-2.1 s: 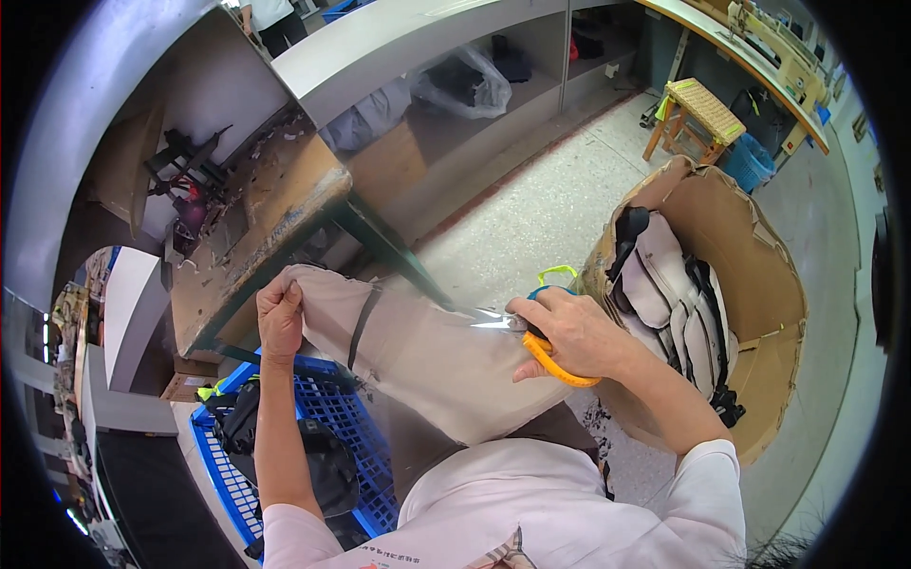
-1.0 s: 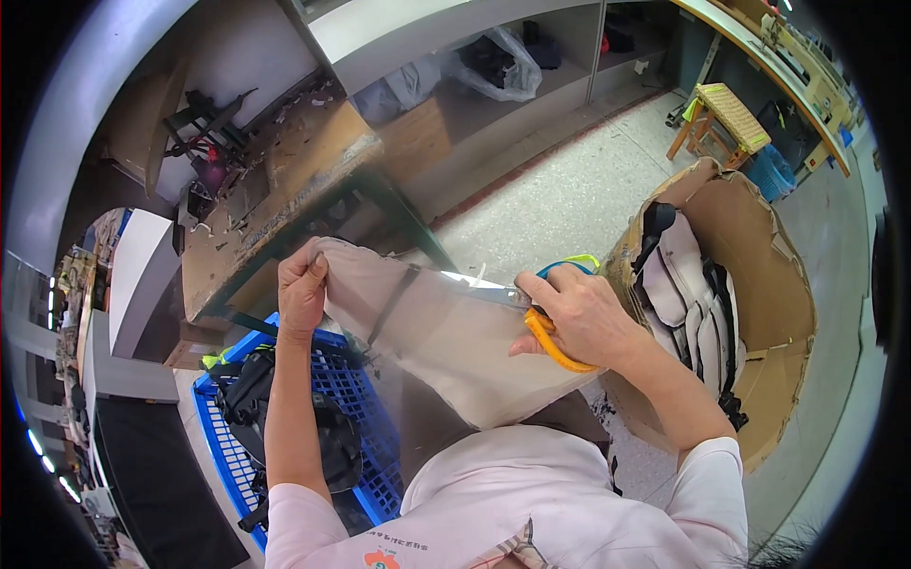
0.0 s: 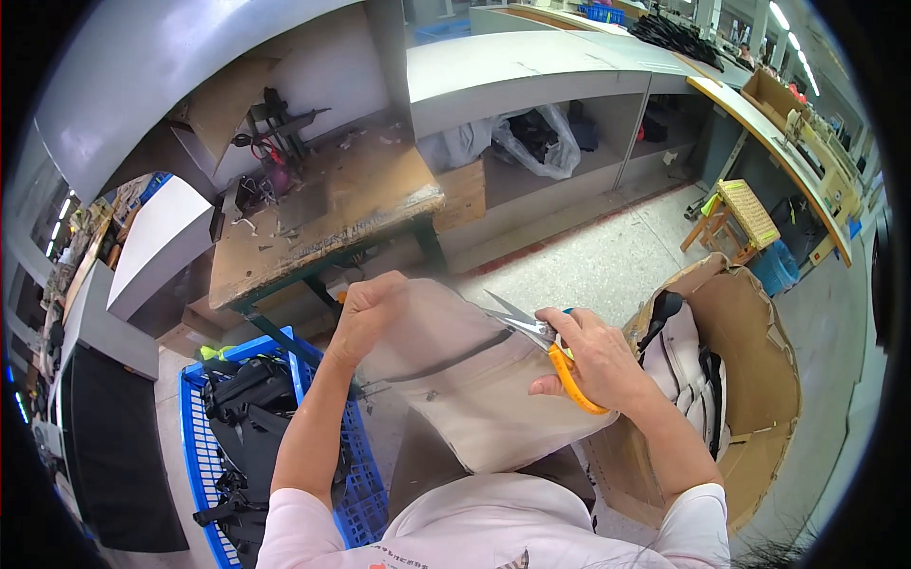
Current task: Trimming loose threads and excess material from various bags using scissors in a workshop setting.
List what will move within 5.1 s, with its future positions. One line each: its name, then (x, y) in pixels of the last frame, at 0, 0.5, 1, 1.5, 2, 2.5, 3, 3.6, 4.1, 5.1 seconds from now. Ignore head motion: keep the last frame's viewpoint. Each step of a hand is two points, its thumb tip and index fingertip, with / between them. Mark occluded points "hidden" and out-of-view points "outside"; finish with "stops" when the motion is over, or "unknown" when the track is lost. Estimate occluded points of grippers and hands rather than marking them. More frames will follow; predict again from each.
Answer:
beige and black backpack panel: (470, 381) (473, 382) (476, 385) (484, 388) (488, 390) (493, 393) (440, 367) (292, 329) (286, 306) (289, 304)
scissors with orange and blue handles: (552, 346) (545, 338) (555, 344) (563, 346) (571, 340) (571, 335) (585, 346) (396, 266) (370, 246) (392, 265)
left hand: (407, 299)/(409, 306) (422, 312)/(434, 303) (436, 315)/(438, 310) (445, 322)/(448, 313) (450, 330)/(460, 316) (453, 334)/(466, 320) (337, 287)/(344, 295) (205, 238)/(213, 239) (216, 219)/(220, 220) (239, 212)/(242, 216)
right hand: (531, 391)/(549, 319) (524, 376)/(546, 309) (535, 374)/(561, 330) (544, 375)/(567, 333) (553, 369)/(570, 324) (558, 369)/(567, 315) (556, 382)/(557, 338) (372, 303)/(377, 273) (343, 277)/(355, 257) (361, 288)/(380, 267)

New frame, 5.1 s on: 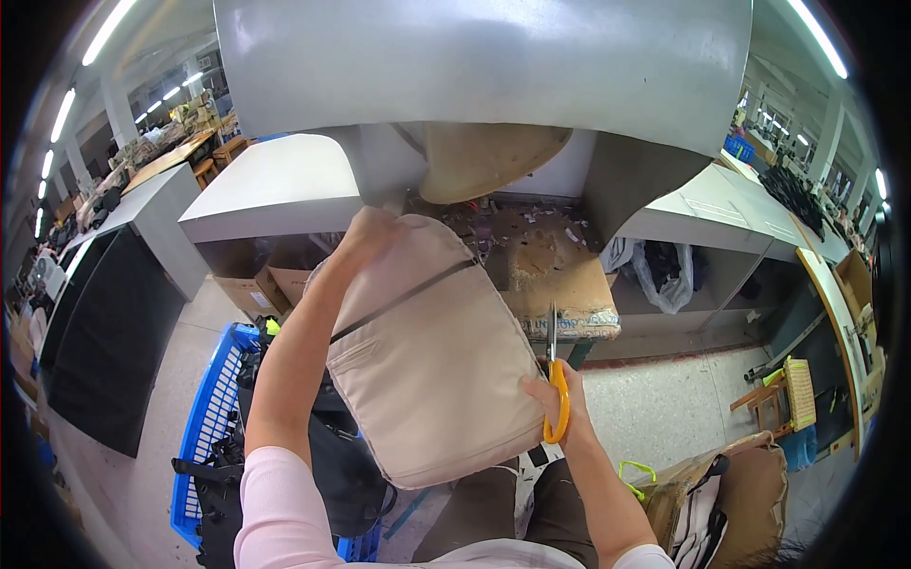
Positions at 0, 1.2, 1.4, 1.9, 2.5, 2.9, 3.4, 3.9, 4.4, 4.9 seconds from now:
beige and black backpack panel: (430, 356) (466, 443) (457, 442) (466, 466) (512, 491) (510, 492) (515, 498) (515, 504) (518, 513) (507, 507)
scissors with orange and blue handles: (555, 370) (585, 470) (585, 477) (619, 438) (634, 450) (639, 450) (643, 457) (644, 462) (622, 475) (614, 476)
left hand: (403, 229)/(404, 234) (389, 461)/(411, 454) (396, 456)/(394, 440) (403, 451)/(415, 434) (465, 475)/(479, 465) (467, 478)/(483, 469) (486, 484)/(508, 471) (504, 493)/(519, 476) (518, 501)/(529, 483) (470, 492)/(477, 472)
right hand: (521, 381)/(537, 363) (559, 500)/(558, 463) (559, 500)/(561, 466) (587, 474)/(614, 396) (624, 491)/(628, 433) (627, 484)/(639, 438) (633, 489)/(644, 447) (634, 507)/(639, 452) (617, 507)/(627, 462) (613, 507)/(620, 465)

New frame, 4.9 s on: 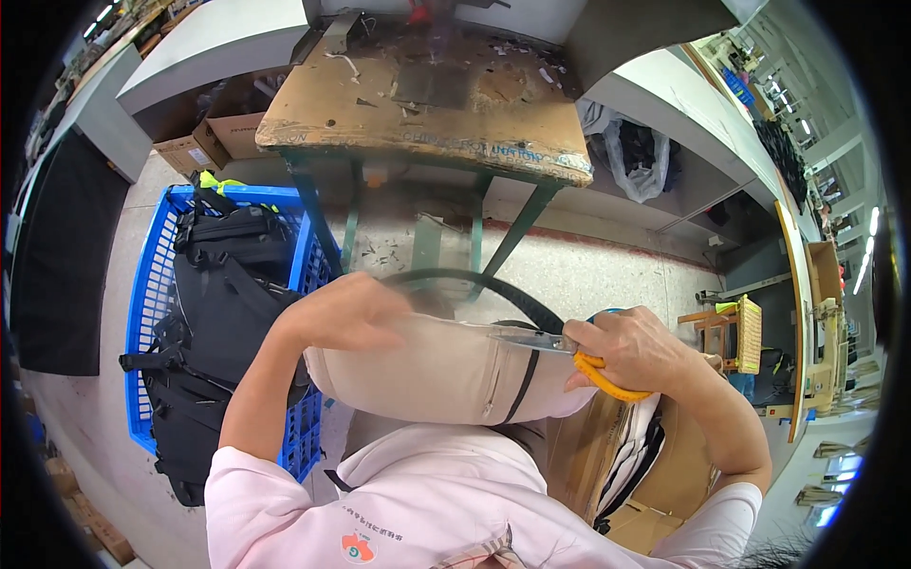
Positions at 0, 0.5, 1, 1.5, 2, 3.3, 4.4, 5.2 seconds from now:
beige and black backpack panel: (444, 373) (438, 379) (435, 376) (419, 367) (410, 345) (316, 141) (334, 136) (339, 139)
scissors with orange and blue handles: (572, 350) (553, 341) (551, 336) (572, 311) (564, 282) (494, 141) (511, 173) (519, 168)
left hand: (401, 350)/(410, 324) (387, 360)/(396, 346) (388, 360)/(399, 340) (331, 324)/(339, 301) (309, 355)/(311, 338) (227, 61)/(233, 55) (268, 45)/(276, 40) (269, 48)/(276, 45)
right hand: (569, 390)/(580, 338) (553, 385)/(548, 321) (550, 368)/(554, 317) (544, 347)/(546, 305) (533, 313)/(541, 277) (451, 147)/(462, 140) (475, 177)/(481, 167) (484, 172)/(488, 163)

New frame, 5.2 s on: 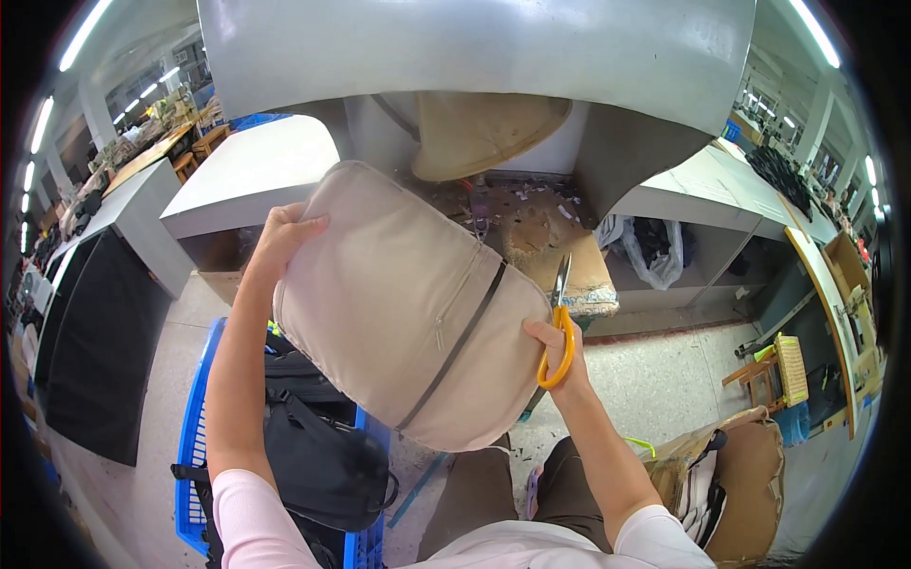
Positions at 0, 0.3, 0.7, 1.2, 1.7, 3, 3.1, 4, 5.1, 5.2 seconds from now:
beige and black backpack panel: (406, 309) (412, 316) (450, 409) (442, 503) (460, 511) (349, 375) (358, 370) (408, 366) (377, 392) (388, 414)
scissors with orange and blue handles: (558, 313) (562, 325) (537, 345) (517, 436) (467, 479) (503, 384) (509, 379) (548, 384) (579, 400) (571, 378)
left hand: (328, 220)/(332, 214) (332, 230)/(336, 225) (381, 354)/(359, 284) (429, 423)/(440, 411) (501, 456)/(495, 442) (286, 366)/(278, 362) (295, 359)/(287, 353) (351, 337)/(336, 334) (331, 372)/(321, 352) (359, 386)/(350, 366)
right hand: (531, 323)/(531, 312) (534, 338)/(535, 325) (515, 384)/(515, 331) (511, 482)/(449, 441) (466, 517)/(394, 495) (472, 411)/(476, 372) (481, 406)/(485, 369) (517, 406)/(524, 379) (537, 414)/(558, 376) (527, 391)/(551, 338)

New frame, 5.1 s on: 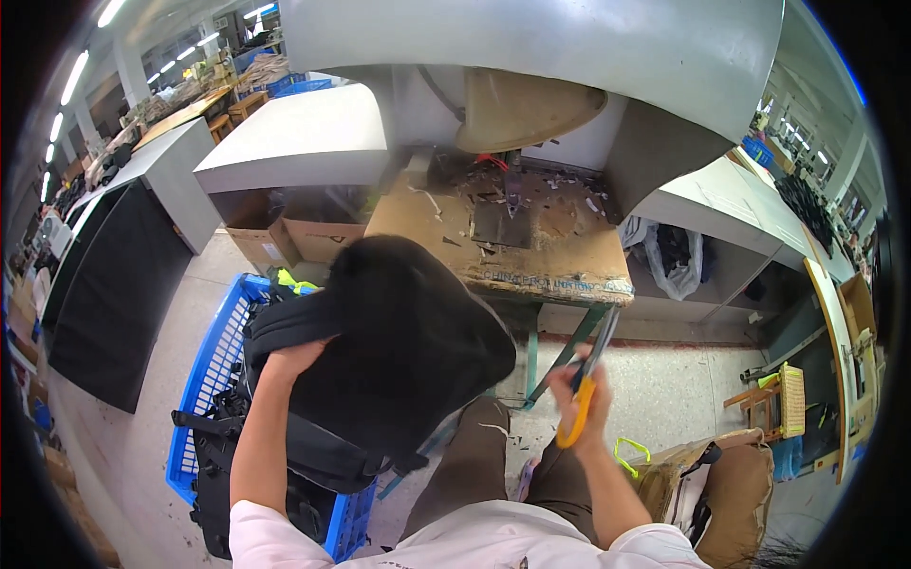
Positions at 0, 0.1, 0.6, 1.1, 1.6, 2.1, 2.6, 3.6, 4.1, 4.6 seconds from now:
beige and black backpack panel: (391, 349) (400, 369) (463, 422) (448, 438) (470, 431) (409, 371) (382, 251) (412, 291) (468, 428) (485, 449)
scissors with orange and blue handles: (585, 381) (580, 355) (547, 359) (575, 390) (582, 399) (561, 359) (526, 263) (557, 310) (606, 391) (635, 426)
left hand: (350, 323)/(343, 303) (376, 338)/(369, 319) (425, 405)/(415, 385) (367, 484)/(356, 464) (391, 384)/(393, 370) (304, 310)/(302, 298) (295, 180)/(292, 175) (312, 221)/(313, 218) (348, 400)/(351, 390) (384, 411)/(384, 396)
right hand: (543, 390)/(567, 355) (537, 362)/(565, 313) (522, 390)/(520, 354) (546, 421)/(544, 382) (554, 426)/(553, 386) (524, 376)/(535, 339) (492, 264)/(502, 255) (524, 317)/(536, 294) (575, 417)/(574, 377) (610, 450)/(612, 412)

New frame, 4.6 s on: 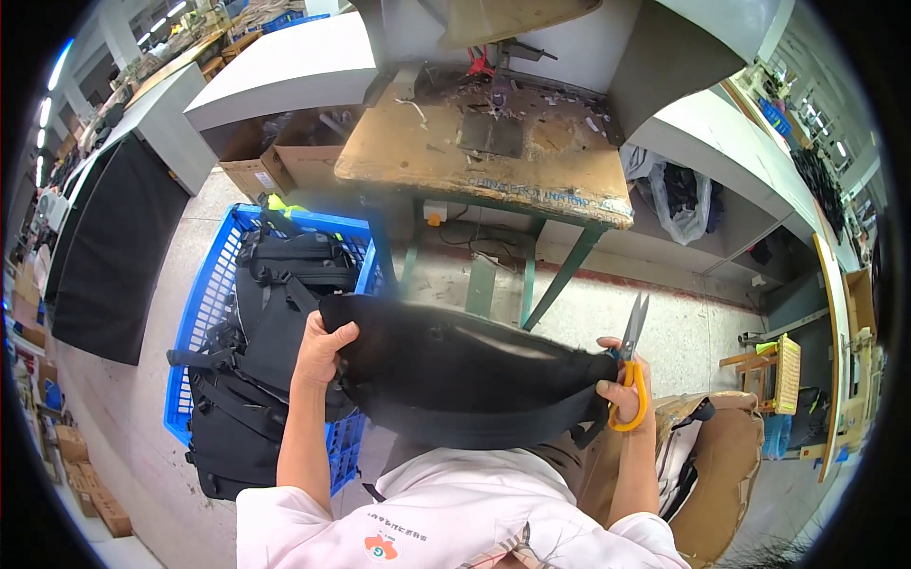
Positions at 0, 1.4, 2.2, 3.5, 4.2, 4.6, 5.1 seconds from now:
beige and black backpack panel: (463, 373) (442, 387) (455, 391) (445, 370) (445, 369) (433, 348) (450, 363)
scissors with orange and blue handles: (628, 364) (534, 364) (527, 349) (596, 332) (366, 270) (589, 325) (538, 342)
left hand: (358, 328)/(360, 312) (383, 342)/(383, 322) (404, 347)/(404, 329) (291, 350)/(313, 332) (336, 339)/(328, 266) (302, 340)/(309, 314) (405, 289)/(404, 241)
right hand: (599, 387)/(604, 345) (525, 409)/(528, 350) (512, 395)/(521, 346) (568, 359)/(567, 312) (405, 285)/(366, 219) (556, 359)/(552, 309) (522, 364)/(518, 325)

